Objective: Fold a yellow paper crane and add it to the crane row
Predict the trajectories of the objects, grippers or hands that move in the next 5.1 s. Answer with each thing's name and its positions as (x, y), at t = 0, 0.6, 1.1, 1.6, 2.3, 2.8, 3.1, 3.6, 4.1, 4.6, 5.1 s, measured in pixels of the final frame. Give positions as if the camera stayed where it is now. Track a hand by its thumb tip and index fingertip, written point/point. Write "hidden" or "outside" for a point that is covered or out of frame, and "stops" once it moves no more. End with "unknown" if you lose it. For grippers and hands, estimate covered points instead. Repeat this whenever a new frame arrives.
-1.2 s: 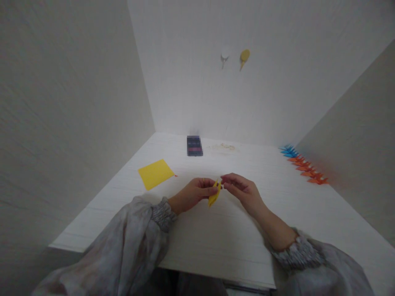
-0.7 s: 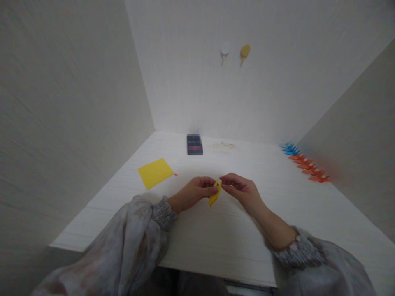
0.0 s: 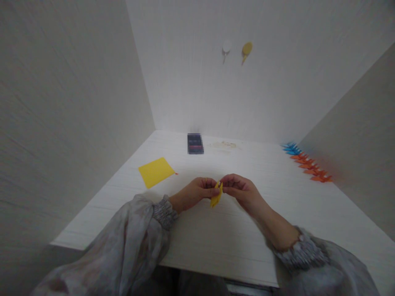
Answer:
yellow paper crane: (217, 194) (216, 193) (216, 190) (215, 187) (215, 181) (215, 180) (216, 180) (219, 185) stops
left hand: (221, 192)/(220, 191) (222, 192)/(221, 190) (223, 187)/(222, 186) (222, 181)/(219, 182) (220, 182)/(219, 182) (220, 181)/(219, 182) (219, 182)/(219, 182) (219, 185)/(222, 185) (220, 185)/(222, 185) stops
right hand: (223, 189)/(222, 182) (225, 187)/(225, 186) (226, 187)/(224, 188) (224, 183)/(220, 181) (223, 182)/(224, 184) (227, 181)/(225, 182) (228, 180)/(225, 183) (224, 184)/(223, 188) (225, 186)/(223, 190) stops

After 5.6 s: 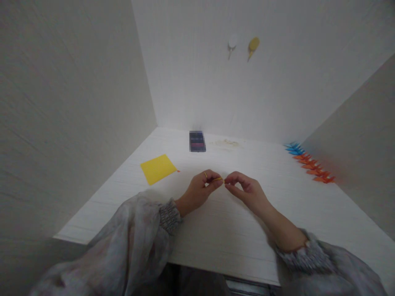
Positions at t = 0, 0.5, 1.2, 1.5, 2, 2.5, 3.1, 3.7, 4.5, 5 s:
yellow paper crane: (220, 180) (219, 183) (220, 182) (219, 182) (217, 188) (219, 187) (219, 190) stops
right hand: (227, 185)/(225, 184) (228, 185)/(225, 183) (229, 183)/(229, 186) (229, 183)/(228, 185) (229, 182)/(227, 185) (232, 178)/(226, 180) (230, 184)/(226, 182) stops

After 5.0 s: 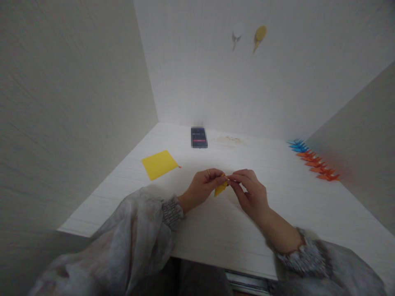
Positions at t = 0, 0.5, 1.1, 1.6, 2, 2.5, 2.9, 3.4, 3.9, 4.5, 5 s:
left hand: (227, 179)/(226, 181) (227, 181)/(226, 184) (228, 181)/(225, 179) (227, 179)/(225, 178) (227, 179)/(224, 178) (225, 177)/(225, 177) (226, 180)/(224, 180) (228, 182)/(225, 182) (228, 182)/(225, 182) (229, 185)/(223, 176) (228, 186)/(220, 173)
right hand: (231, 182)/(227, 179) (232, 185)/(226, 180) (232, 183)/(229, 179) (234, 180)/(230, 181) (233, 180)/(229, 181) (234, 176)/(229, 175) (229, 177)/(229, 181) (233, 176)/(232, 181) (230, 176)/(231, 182) (234, 175)/(232, 179) (231, 175)/(232, 181)

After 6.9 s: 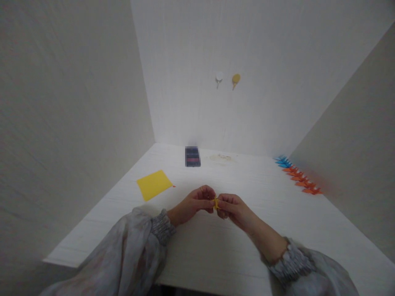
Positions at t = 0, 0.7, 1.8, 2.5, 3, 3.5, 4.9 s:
left hand: (216, 203)/(215, 197) (216, 210)/(216, 209) (212, 210)/(215, 208) (212, 207)/(220, 210) (211, 205)/(218, 210) (213, 205)/(219, 210) (214, 212)/(217, 214)
right hand: (218, 201)/(220, 209) (222, 200)/(223, 210) (232, 188)/(229, 205) (225, 207)/(221, 199) (225, 205)/(221, 199) (231, 205)/(222, 202) (226, 202)/(229, 216)

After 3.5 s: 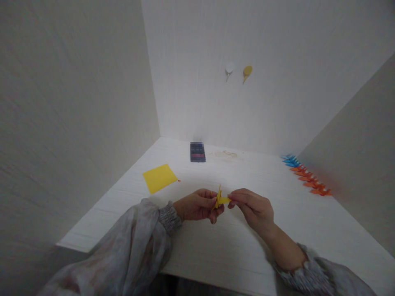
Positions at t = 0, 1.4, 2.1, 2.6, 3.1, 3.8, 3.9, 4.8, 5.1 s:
left hand: (218, 200)/(224, 206) (218, 207)/(221, 210) (223, 200)/(219, 203) (223, 200)/(218, 206) (218, 197)/(216, 203) (215, 196)/(216, 202) (214, 196)/(214, 202) (211, 198)/(212, 206) (209, 197)/(209, 206)
right hand: (236, 201)/(227, 198) (231, 198)/(234, 212) (228, 195)/(230, 202) (228, 195)/(229, 201) (230, 193)/(231, 200) (232, 194)/(233, 202) (232, 194)/(233, 203) stops

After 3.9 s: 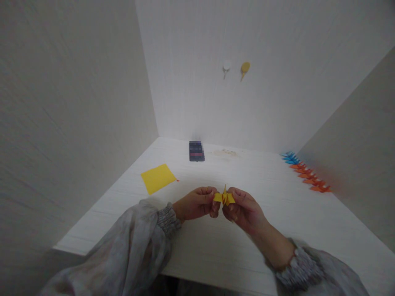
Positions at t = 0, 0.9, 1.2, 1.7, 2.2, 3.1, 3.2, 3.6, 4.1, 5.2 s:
left hand: (215, 195)/(215, 202) (211, 198)/(212, 205) (209, 196)/(210, 206) (213, 198)/(214, 203) (209, 197)/(210, 200) (207, 198)/(207, 206) (207, 196)/(209, 206) (217, 200)/(214, 202) (215, 204)/(213, 203) (211, 200)/(210, 201)

